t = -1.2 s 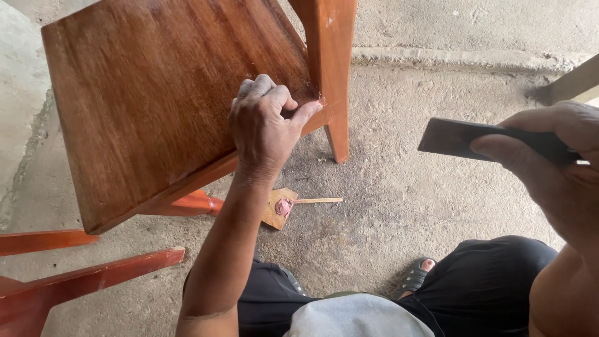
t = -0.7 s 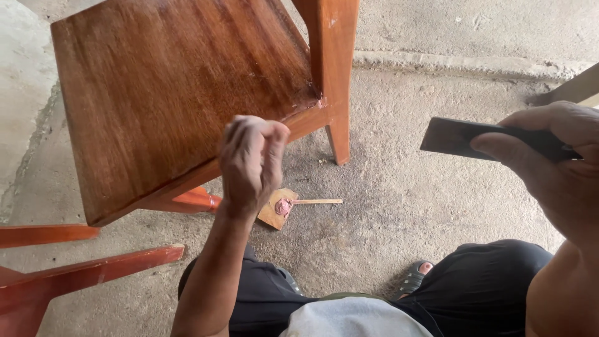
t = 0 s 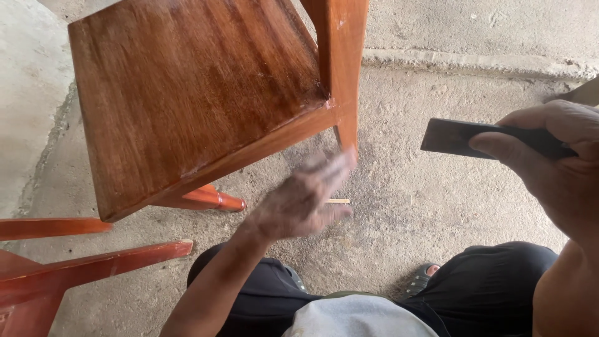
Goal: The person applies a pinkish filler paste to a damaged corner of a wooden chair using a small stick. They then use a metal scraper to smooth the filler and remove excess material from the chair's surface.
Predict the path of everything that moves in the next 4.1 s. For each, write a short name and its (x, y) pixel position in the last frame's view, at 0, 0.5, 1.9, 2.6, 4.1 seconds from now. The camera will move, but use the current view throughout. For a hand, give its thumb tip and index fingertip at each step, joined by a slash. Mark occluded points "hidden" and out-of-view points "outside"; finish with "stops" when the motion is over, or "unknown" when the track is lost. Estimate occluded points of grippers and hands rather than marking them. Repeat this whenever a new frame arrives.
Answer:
dark flat metal scraper: (489, 140) (479, 127) (267, 54) (271, 58) hidden
left hand: (348, 205)/(349, 159) (330, 158)/(286, 95) (219, 126)/(225, 136) (219, 126)/(225, 137) (116, 172)/(128, 162)
right hand: (479, 141)/(495, 135) (466, 131)/(483, 122) (283, 26)/(285, 27) (291, 42)/(292, 38) (390, 32)/(391, 34)

